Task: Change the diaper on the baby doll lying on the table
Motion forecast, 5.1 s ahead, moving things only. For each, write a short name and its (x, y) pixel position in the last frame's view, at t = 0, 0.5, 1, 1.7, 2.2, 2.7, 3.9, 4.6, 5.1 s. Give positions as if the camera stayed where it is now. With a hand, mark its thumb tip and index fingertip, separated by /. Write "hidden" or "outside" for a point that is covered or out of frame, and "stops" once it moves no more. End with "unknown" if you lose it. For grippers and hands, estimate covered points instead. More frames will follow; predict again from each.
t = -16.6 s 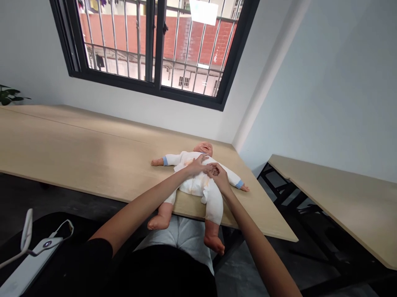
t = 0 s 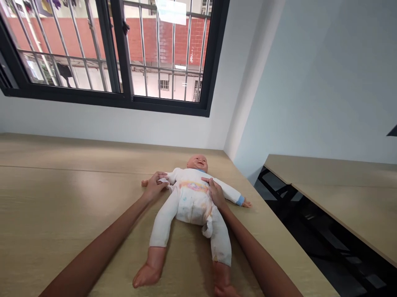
left hand: (172, 183)/(166, 177) (167, 192)/(170, 183) (163, 187)/(165, 183) (168, 182)/(164, 178) (175, 188)/(169, 178) (173, 185)/(169, 183) (174, 180)/(169, 185) (183, 185)/(177, 188) (186, 190)/(189, 189)
right hand: (211, 178)/(201, 179) (210, 178)/(201, 180) (205, 178)/(200, 179) (174, 186)/(175, 188) (178, 181)/(179, 185) (179, 181)/(179, 185) (178, 183)/(179, 185) (184, 177)/(181, 178) (198, 169)/(194, 173)

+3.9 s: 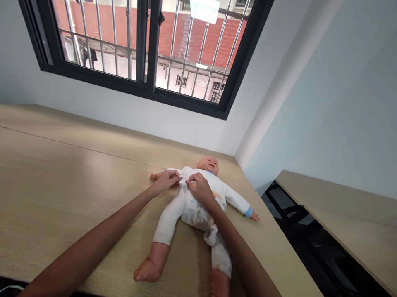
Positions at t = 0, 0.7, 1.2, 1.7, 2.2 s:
left hand: (185, 178)/(179, 182) (195, 185)/(188, 187) (196, 191)/(199, 190) stops
right hand: (188, 182)/(188, 184) (195, 176)/(192, 177) (213, 172)/(207, 174) (220, 196)/(217, 194) (223, 195)/(221, 195)

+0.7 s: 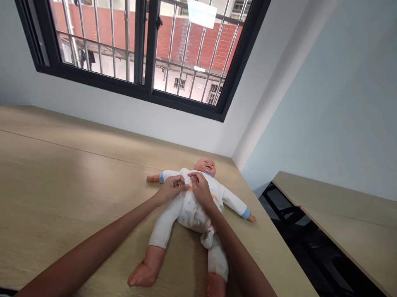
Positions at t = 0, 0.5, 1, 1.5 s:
left hand: (192, 186)/(185, 189) (193, 193)/(196, 192) stops
right hand: (192, 178)/(189, 178) (210, 174)/(204, 176) (217, 198)/(214, 195) (220, 197)/(218, 196)

